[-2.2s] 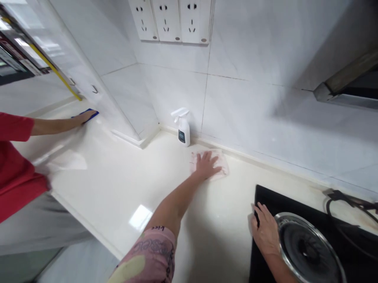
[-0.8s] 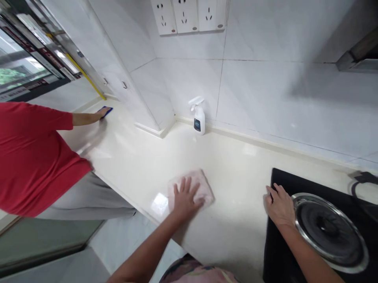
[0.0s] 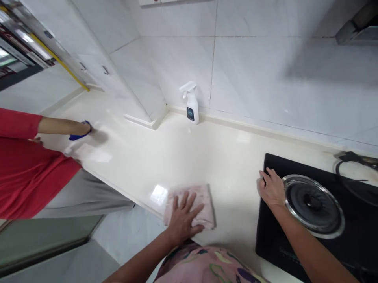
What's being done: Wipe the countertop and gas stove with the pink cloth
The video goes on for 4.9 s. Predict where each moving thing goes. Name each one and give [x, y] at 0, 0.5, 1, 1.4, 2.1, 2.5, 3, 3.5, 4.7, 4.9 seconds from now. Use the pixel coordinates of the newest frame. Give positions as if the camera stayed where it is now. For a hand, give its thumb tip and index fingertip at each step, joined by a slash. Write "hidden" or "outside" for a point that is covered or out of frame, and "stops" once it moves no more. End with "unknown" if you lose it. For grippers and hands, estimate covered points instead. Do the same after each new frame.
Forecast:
pink cloth: [190, 206] [188, 164] [245, 151] [240, 190] [232, 247] [175, 200] [186, 216] [216, 233] [267, 167] [270, 161]
left hand: [202, 228]/[203, 206] [201, 171]/[195, 159] [263, 167]/[259, 152] [257, 216]/[257, 196] [253, 263]/[246, 232] [185, 195]/[176, 184] [193, 216]/[185, 206] [227, 230]/[222, 211] [203, 178]/[201, 170] [203, 178]/[202, 170]
right hand: [262, 180]/[260, 172] [262, 177]/[264, 167] [266, 175]/[272, 165] [269, 176]/[271, 167] [257, 187]/[257, 177] [255, 215]/[255, 201] [256, 221]/[256, 206] [256, 220]/[254, 207] [289, 166]/[282, 158] [278, 155]/[284, 151]

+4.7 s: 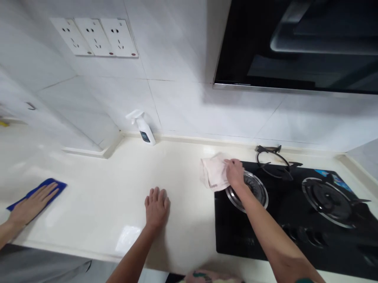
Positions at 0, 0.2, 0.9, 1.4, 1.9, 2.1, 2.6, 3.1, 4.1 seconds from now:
pink cloth: [216, 172] [218, 166] [227, 244] [215, 174] [242, 236] [265, 241] [224, 233] [270, 250] [268, 191]
left hand: [165, 199]/[163, 191] [165, 199]/[164, 191] [166, 198]/[163, 190] [167, 197]/[163, 189] [169, 196]/[165, 188] [169, 197]/[165, 188] [171, 195]/[167, 186] [178, 194]/[175, 186] [184, 192]/[180, 186]
right hand: [228, 167]/[224, 162] [222, 160]/[226, 156] [228, 253]/[225, 239] [211, 172]/[215, 164] [244, 233]/[238, 219] [264, 236]/[266, 226] [212, 243]/[215, 229] [264, 241]/[266, 233] [258, 182]/[256, 175]

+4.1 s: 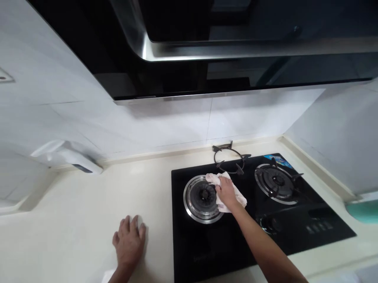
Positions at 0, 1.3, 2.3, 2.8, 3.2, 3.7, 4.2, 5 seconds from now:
pink cloth: [227, 192] [212, 173] [205, 162] [141, 191] [167, 169] [163, 219] [176, 175] [179, 257]
right hand: [218, 185]/[216, 179] [208, 166]/[209, 163] [197, 159]/[202, 155] [133, 200]/[132, 193] [161, 170]/[162, 164] [159, 228]/[155, 219] [170, 179]/[171, 172] outside/[172, 272]

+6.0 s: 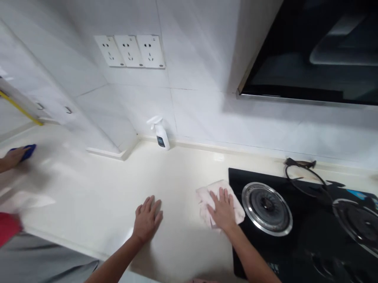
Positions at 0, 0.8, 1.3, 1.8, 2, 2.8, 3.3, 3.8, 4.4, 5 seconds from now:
pink cloth: [219, 203] [164, 177] [216, 167] [180, 212] [203, 179] [210, 252] [214, 194] [181, 160] [161, 214] [214, 184]
left hand: [158, 212]/[158, 202] [158, 216]/[158, 205] [159, 214]/[160, 205] [156, 213]/[157, 203] [156, 213]/[157, 203] [158, 210]/[158, 201] [156, 216]/[157, 203] [153, 216]/[155, 203] [159, 247]/[159, 223] [144, 250]/[147, 233]
right hand: [208, 206]/[211, 193] [157, 183]/[155, 174] [209, 166]/[211, 161] [171, 219]/[167, 206] [197, 184]/[198, 175] [204, 257]/[209, 240] [204, 193]/[212, 184] [172, 162]/[178, 155] [147, 232]/[144, 216] [205, 183]/[211, 176]

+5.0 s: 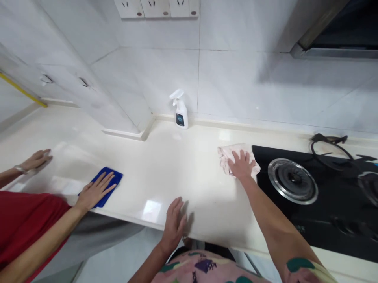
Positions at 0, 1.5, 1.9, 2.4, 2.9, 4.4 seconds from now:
pink cloth: [237, 160] [189, 202] [238, 185] [199, 210] [238, 227] [332, 229]
left hand: [182, 216]/[183, 203] [171, 219]/[173, 206] [174, 219]/[176, 207] [180, 211]/[181, 200] [190, 206]/[193, 198] [223, 194]/[223, 185]
right hand: [229, 159]/[233, 152] [174, 218]/[174, 201] [228, 184]/[233, 175] [183, 224]/[186, 205] [234, 250]/[234, 225] [338, 235]/[339, 225]

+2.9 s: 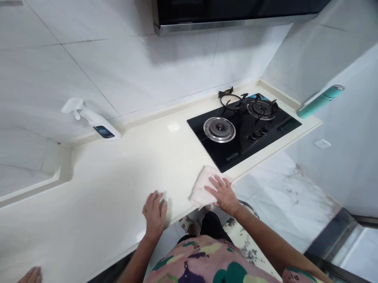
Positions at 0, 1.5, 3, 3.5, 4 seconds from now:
pink cloth: [208, 187] [247, 146] [292, 137] [262, 154] [229, 179]
left hand: [163, 203]/[162, 195] [185, 173]/[182, 166] [184, 171]/[181, 163] [185, 171]/[181, 164] [187, 172]/[182, 165]
right hand: [214, 204]/[204, 188] [250, 147]/[249, 141] [291, 138]/[296, 136] [261, 155]/[265, 152] [227, 181]/[230, 175]

